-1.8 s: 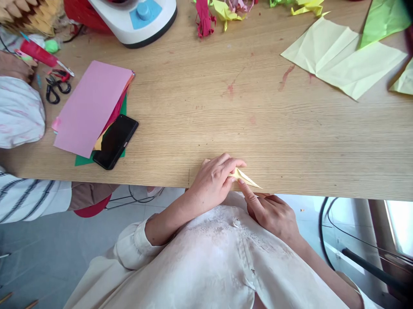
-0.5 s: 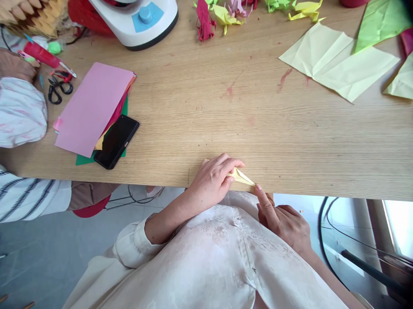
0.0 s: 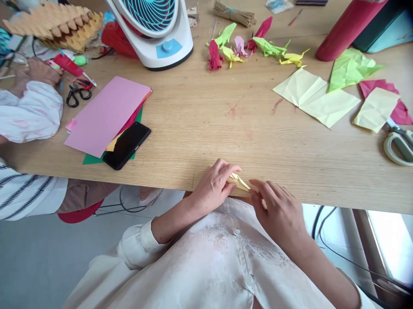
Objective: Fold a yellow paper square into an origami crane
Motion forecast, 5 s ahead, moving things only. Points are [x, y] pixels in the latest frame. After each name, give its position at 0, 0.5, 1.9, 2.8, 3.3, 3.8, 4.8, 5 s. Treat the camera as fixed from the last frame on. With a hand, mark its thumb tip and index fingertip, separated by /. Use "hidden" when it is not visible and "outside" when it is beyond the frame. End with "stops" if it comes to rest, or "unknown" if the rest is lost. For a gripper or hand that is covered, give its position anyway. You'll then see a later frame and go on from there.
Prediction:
pale yellow origami crane in progress: [239, 181] [226, 174] [221, 118] [223, 120] [222, 123] [223, 125] [228, 126] [227, 126]
left hand: [232, 183]/[242, 173] [229, 179]/[224, 151] [227, 114]/[219, 123] [232, 123]/[225, 131] [230, 125]/[223, 133] [232, 130]/[222, 137] [233, 128]/[229, 137] [234, 129]/[227, 139]
right hand: [255, 192]/[251, 186] [234, 173]/[236, 175] [219, 135]/[224, 142] [218, 131]/[223, 145] [225, 123]/[228, 144] [221, 129]/[228, 145] [226, 124]/[234, 129] [225, 124]/[234, 130]

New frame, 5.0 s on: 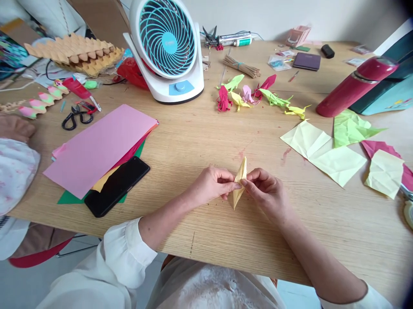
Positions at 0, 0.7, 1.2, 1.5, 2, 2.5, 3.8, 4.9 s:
pale yellow origami crane in progress: [240, 181] [235, 170] [237, 172] [239, 173] [236, 169] [228, 164] [218, 156] [229, 167]
left hand: [249, 188]/[238, 192] [239, 176]/[228, 181] [243, 179]/[229, 182] [245, 180]/[233, 183] [241, 176]/[231, 181] [236, 168]/[228, 174] [226, 157]/[221, 161] [237, 171]/[229, 174]
right hand: [240, 183]/[247, 186] [232, 187]/[238, 195] [230, 193]/[240, 197] [231, 190]/[243, 200] [231, 192]/[242, 202] [230, 192]/[244, 202] [243, 188]/[245, 201] [345, 202]/[336, 196]

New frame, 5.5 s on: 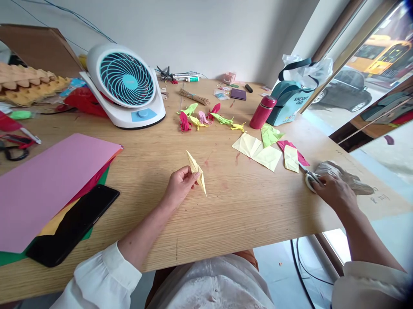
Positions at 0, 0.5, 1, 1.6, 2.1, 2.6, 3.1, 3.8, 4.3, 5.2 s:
pale yellow origami crane in progress: [197, 172] [198, 171] [198, 172] [198, 173] [206, 179] [205, 179] [206, 181] [206, 182] [205, 181] [207, 185]
white-handled scissors: [310, 176] hidden hidden [229, 159] stops
left hand: [202, 173]/[197, 179] [202, 172]/[197, 178] [203, 174]/[197, 180] [204, 174]/[198, 180] [209, 181]/[204, 187] [210, 182]/[202, 192] [209, 186]/[201, 194] [212, 186]/[210, 195] [210, 188]/[208, 195] [211, 193]/[211, 198]

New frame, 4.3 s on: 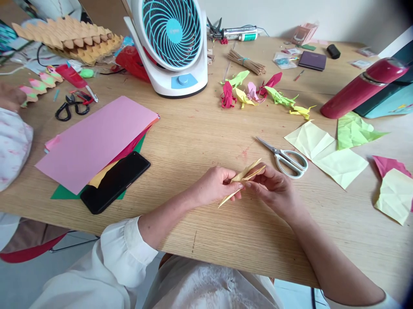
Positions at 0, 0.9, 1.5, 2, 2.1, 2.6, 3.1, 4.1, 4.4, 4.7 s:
pale yellow origami crane in progress: [241, 178] [243, 184] [242, 182] [245, 184] [246, 184] [248, 187] [247, 178] [249, 180] [250, 178] [246, 176]
left hand: [245, 187]/[241, 195] [245, 193]/[243, 199] [244, 192]/[243, 197] [252, 195]/[246, 200] [253, 195]/[246, 201] [253, 190]/[245, 203] [249, 187]/[238, 193] [244, 184]/[243, 183] [246, 183]/[241, 186] [247, 186]/[229, 193]
right hand: [247, 186]/[248, 183] [259, 178]/[262, 182] [248, 187]/[247, 187] [253, 195]/[251, 192] [254, 195]/[250, 193] [256, 197]/[247, 199] [260, 182]/[257, 185] [247, 183]/[251, 187] [246, 181]/[250, 186] [246, 181]/[247, 185]

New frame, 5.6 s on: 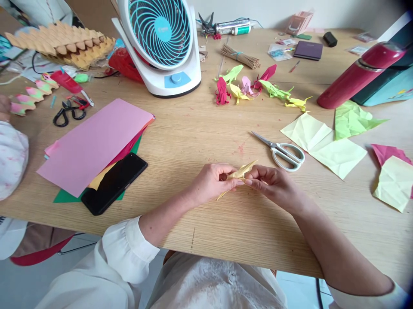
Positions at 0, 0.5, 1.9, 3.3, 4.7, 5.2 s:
left hand: [246, 183]/[237, 187] [245, 183]/[236, 185] [244, 181]/[230, 188] [242, 177]/[229, 182] [243, 175]/[235, 174] [241, 173]/[238, 163]
right hand: [243, 179]/[247, 186] [242, 178]/[243, 183] [244, 180]/[245, 182] [248, 179]/[247, 184] [238, 179]/[242, 167] [236, 180]/[240, 179]

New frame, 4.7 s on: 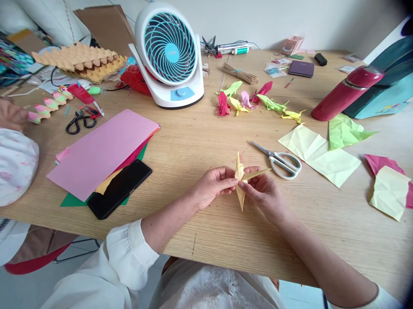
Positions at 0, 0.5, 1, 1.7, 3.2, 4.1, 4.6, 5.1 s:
pale yellow origami crane in progress: [241, 178] [242, 179] [242, 181] [243, 180] [242, 182] [245, 179] [253, 172] [245, 177]
left hand: [243, 181]/[236, 181] [241, 180]/[238, 171] [238, 182]/[238, 185] [243, 189]/[244, 188] [236, 183]/[234, 188] [233, 180]/[231, 187] [229, 164]/[225, 174] [245, 180]/[238, 181]
right hand: [238, 185]/[242, 175] [236, 187]/[240, 186] [235, 189]/[240, 192] [244, 189]/[243, 192] [235, 188]/[240, 196] [241, 184]/[240, 197] [251, 174]/[245, 187] unknown

